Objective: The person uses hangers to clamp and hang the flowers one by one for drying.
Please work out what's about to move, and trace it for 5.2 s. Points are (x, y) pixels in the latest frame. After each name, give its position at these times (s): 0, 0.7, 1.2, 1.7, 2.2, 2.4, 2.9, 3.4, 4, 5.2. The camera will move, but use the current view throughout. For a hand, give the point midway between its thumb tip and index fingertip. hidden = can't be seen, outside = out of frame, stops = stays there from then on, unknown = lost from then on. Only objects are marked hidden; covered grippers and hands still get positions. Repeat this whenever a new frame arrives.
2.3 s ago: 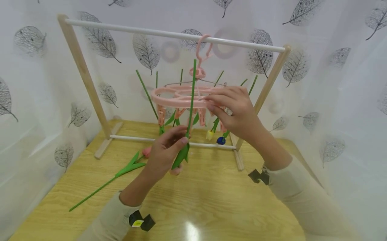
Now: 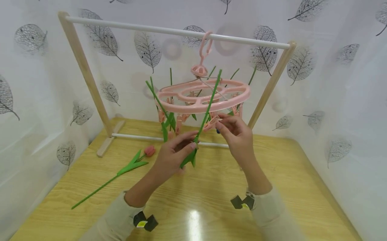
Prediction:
left hand: (196, 140) (196, 139) (196, 139) (197, 140) (198, 139) (197, 138) (194, 137) (191, 137) (155, 153) (111, 181)
right hand: (219, 125) (216, 129) (215, 130) (214, 130) (212, 127) (213, 126) (231, 117) (243, 97) (238, 100) (236, 105)

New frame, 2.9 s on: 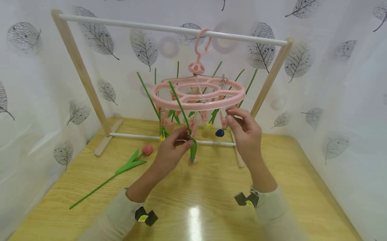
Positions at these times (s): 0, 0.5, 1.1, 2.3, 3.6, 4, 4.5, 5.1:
pale pink artificial tulip: (190, 131) (200, 128) stops
deep pink artificial tulip: (117, 173) (117, 173) (117, 173) (116, 176) (156, 184) (172, 179) (189, 163) (203, 153)
left hand: (192, 136) (189, 136) (152, 152) (109, 180) (151, 187) (167, 181) (185, 166) (199, 154)
right hand: (229, 115) (240, 95) (235, 98) (233, 103) (232, 104) (233, 100) (214, 139) (201, 157)

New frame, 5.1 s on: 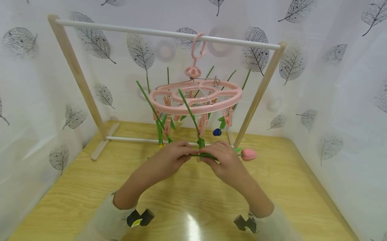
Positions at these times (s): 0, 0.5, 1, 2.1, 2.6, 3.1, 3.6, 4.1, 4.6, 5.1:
deep pink artificial tulip: (199, 155) (200, 154) (211, 151) (213, 151) (211, 151) (211, 152) (212, 152) (210, 150) stops
left hand: (196, 156) (197, 155) (204, 163) (212, 155) (211, 155) (210, 153) (212, 156) (209, 153) stops
right hand: (198, 158) (200, 156) (209, 155) (213, 149) (210, 152) (211, 150) (213, 148) (231, 126) (241, 103) (234, 101)

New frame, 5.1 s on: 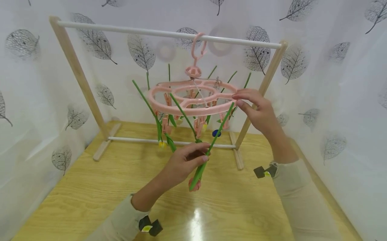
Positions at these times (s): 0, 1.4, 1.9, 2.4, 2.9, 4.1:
deep pink artificial tulip: (209, 150) (203, 145) (203, 145) (201, 144) (201, 143) (197, 138)
left hand: (209, 153) (203, 147) (203, 147) (201, 145) (201, 145) (197, 140)
right hand: (235, 101) (208, 107) (214, 107) (214, 120) (209, 121) (218, 125)

